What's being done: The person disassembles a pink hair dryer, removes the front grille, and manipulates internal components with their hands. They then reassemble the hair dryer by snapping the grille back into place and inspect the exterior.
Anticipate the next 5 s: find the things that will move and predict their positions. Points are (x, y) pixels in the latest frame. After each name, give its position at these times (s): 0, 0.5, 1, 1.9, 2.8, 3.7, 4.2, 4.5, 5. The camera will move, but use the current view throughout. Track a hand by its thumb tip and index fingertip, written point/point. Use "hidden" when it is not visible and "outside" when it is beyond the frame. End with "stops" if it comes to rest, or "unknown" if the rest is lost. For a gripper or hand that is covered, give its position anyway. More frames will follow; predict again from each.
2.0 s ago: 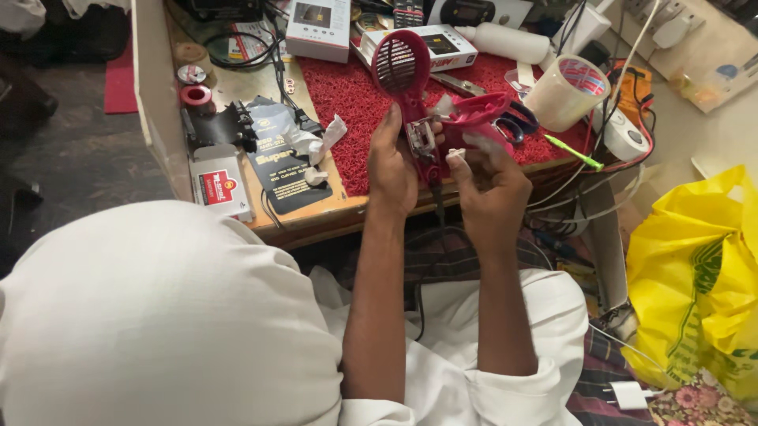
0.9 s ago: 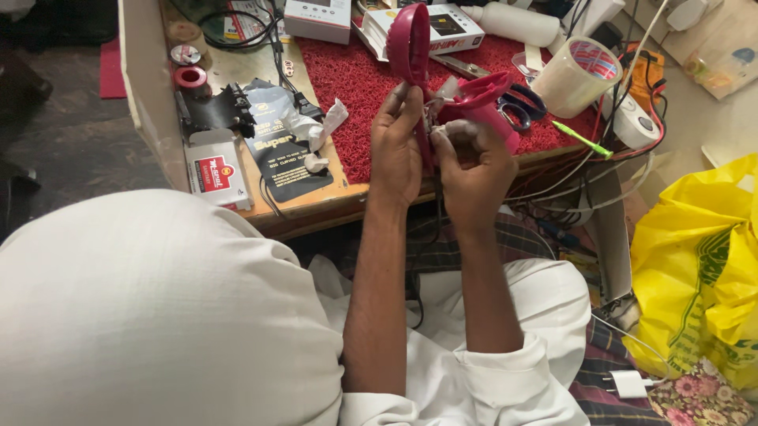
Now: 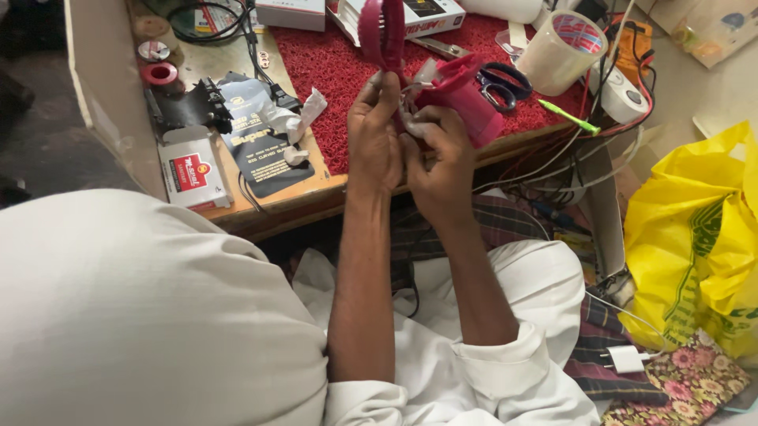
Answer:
pink hair dryer: (409, 80) (413, 83) (417, 81) (428, 102) (447, 111) (443, 100) (449, 96) (452, 97) (459, 103)
small white plastic switch piece: (410, 118) (408, 120) (431, 127) (470, 139) (479, 147) (473, 137) (459, 139) (460, 141) hidden
left hand: (387, 81)/(399, 75) (382, 75)/(404, 78) (383, 76)/(402, 83) (416, 134)/(421, 121) (439, 148)/(446, 141) (432, 123)/(449, 123) (434, 123)/(449, 124) (440, 125)/(451, 118) (445, 144)/(452, 126)
right hand: (406, 142)/(408, 128) (414, 128)/(419, 115) (407, 131)/(410, 111) (471, 145)/(479, 127) (483, 150)/(490, 139) (474, 147)/(481, 130) (460, 146)/(462, 133) (462, 144)/(478, 133) (471, 170)/(479, 130)

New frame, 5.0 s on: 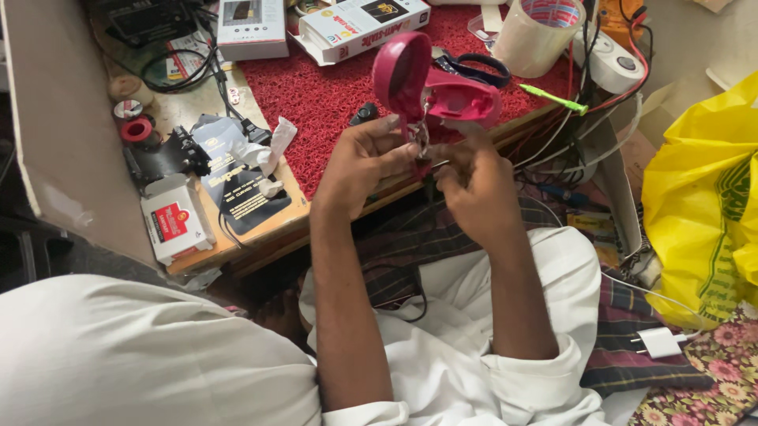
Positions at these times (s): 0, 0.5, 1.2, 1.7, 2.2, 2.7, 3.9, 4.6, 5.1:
pink hair dryer: (420, 104) (433, 108) (397, 103) (403, 100) (420, 100) (424, 114) (415, 123) (396, 113) (394, 107)
left hand: (414, 148)/(419, 128) (417, 151)/(425, 135) (393, 126)/(398, 116) (385, 114)/(393, 108) (398, 120)/(399, 108) (404, 126)/(403, 111) (401, 119)/(406, 112) (377, 116)/(383, 109) (379, 113)/(383, 105)
right hand: (446, 170)/(447, 128) (481, 152)/(463, 127) (444, 179)/(433, 146) (417, 163)/(404, 140) (401, 165)/(398, 144) (398, 178)/(406, 147) (433, 196)/(412, 152) (424, 187)/(429, 145) (383, 189)/(399, 139)

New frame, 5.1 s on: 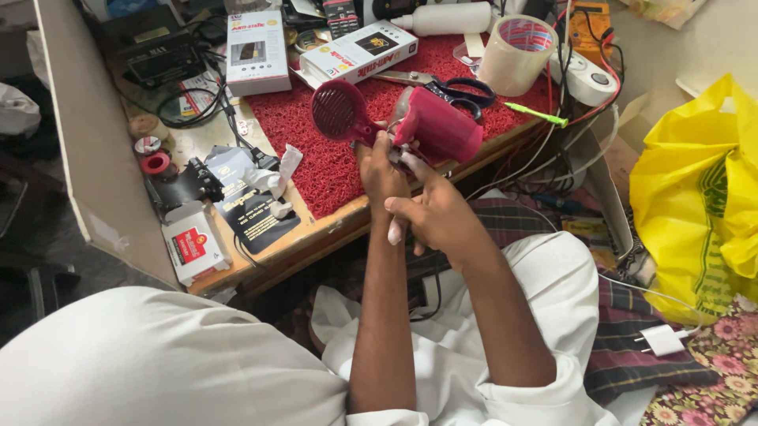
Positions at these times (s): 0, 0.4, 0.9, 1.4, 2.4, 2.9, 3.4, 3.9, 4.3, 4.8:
pink hair dryer: (394, 128) (397, 127) (403, 126) (407, 130) (407, 123) (411, 118) (408, 119) (406, 117) (409, 117) (409, 112)
left hand: (380, 134)/(383, 127) (384, 134)/(384, 129) (393, 136)/(395, 126) (395, 135)/(398, 124) (385, 134)/(394, 121) (391, 129)/(395, 109) (387, 126)/(395, 109) (383, 124)/(397, 108) (387, 124)/(398, 107) (391, 125)/(401, 106)
right hand: (389, 203)/(401, 157) (383, 189)/(397, 160) (427, 164)/(413, 158) (425, 187)/(406, 156) (425, 179)/(435, 129) (422, 178)/(433, 132) (419, 184)/(423, 134) (413, 191)/(421, 140) (428, 178)/(424, 131) (428, 169)/(421, 128)

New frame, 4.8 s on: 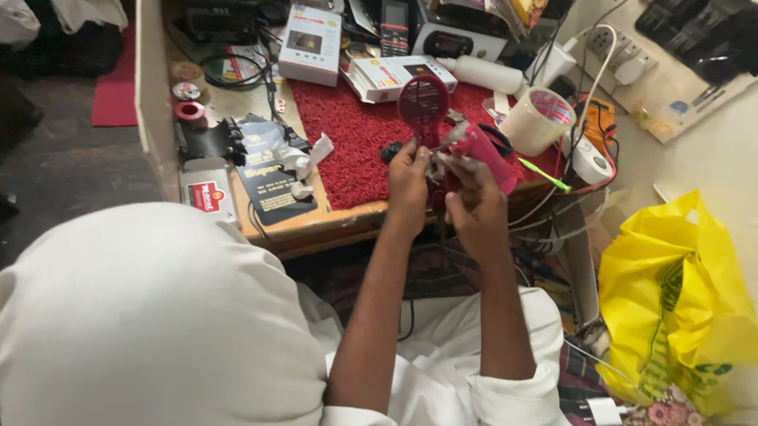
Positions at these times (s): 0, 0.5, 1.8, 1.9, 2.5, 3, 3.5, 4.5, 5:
pink hair dryer: (444, 142) (442, 141) (469, 146) (469, 147) (465, 146) (463, 153) (463, 157) (483, 165) (480, 165)
left hand: (423, 149)/(436, 136) (424, 148)/(436, 138) (453, 169)/(450, 138) (451, 169)/(448, 139) (449, 167)/(444, 138) (441, 158)/(447, 148) (446, 164)/(448, 154) (460, 181)/(462, 164) (458, 178)/(462, 162)
right hand: (447, 195)/(452, 158) (451, 194)/(456, 156) (455, 178)/(453, 158) (455, 178)/(451, 162) (455, 179)/(448, 162) (458, 180)/(449, 168) (449, 186)/(442, 169) (471, 185)/(469, 179) (469, 184)/(466, 177)

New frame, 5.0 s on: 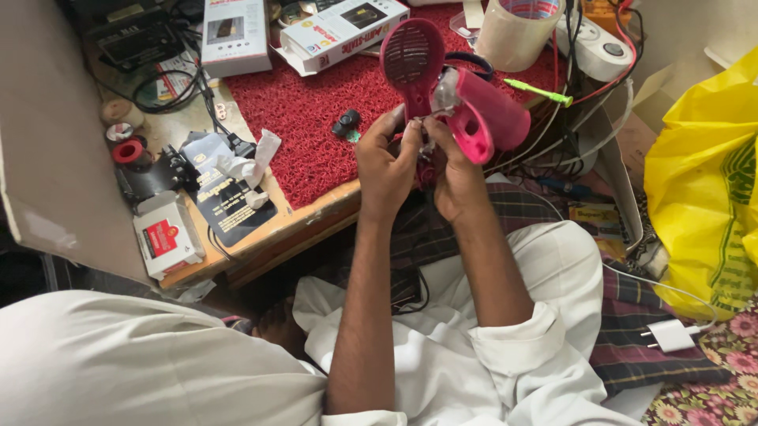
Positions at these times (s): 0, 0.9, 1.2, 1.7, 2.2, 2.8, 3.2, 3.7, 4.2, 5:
left hand: (417, 124)/(416, 104) (422, 129)/(416, 94) (423, 133)/(416, 92) (423, 132)/(417, 94) (420, 128)/(417, 97) (423, 132)/(426, 104) (422, 132)/(426, 104) (417, 116)/(424, 118) stops
right hand: (435, 126)/(431, 118) (440, 129)/(433, 124) (451, 129)/(433, 125) (442, 133)/(435, 117) (445, 128)/(442, 113) (452, 112)/(431, 125) (453, 115)/(441, 109) (440, 125)/(444, 111) (442, 131)/(438, 116) (433, 147)/(417, 123)

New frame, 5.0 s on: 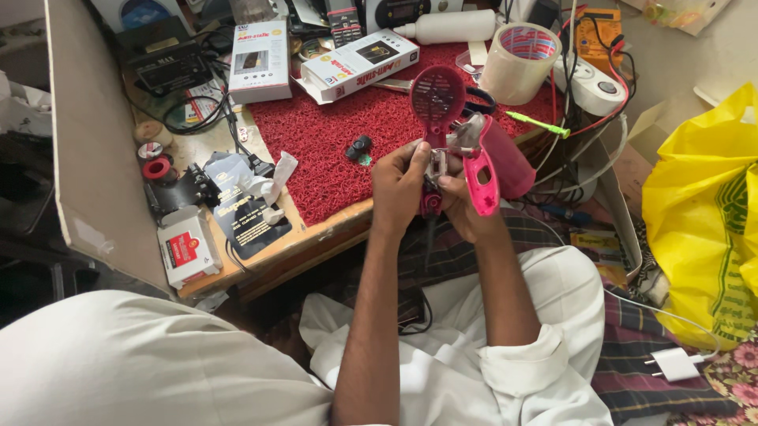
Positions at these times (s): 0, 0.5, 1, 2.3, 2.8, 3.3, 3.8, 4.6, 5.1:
pink hair dryer: (457, 140) (465, 139) (469, 140) (488, 131) (497, 132) (509, 142) (508, 143) (465, 141) (469, 141)
left hand: (425, 146)/(437, 145) (432, 164)/(437, 137) (434, 161)/(439, 139) (446, 154)/(454, 137) (457, 169)/(457, 134) (482, 190)/(471, 101) (468, 184)/(514, 76) (448, 191)/(466, 101) (444, 194)/(443, 104)
right hand: (444, 176)/(429, 154) (446, 178)/(436, 153) (446, 181)/(440, 155) (451, 179)/(444, 162) (478, 171)/(459, 153) (491, 167)/(471, 172) (495, 165)/(462, 170) (449, 174)/(439, 152) (466, 159)/(438, 179)

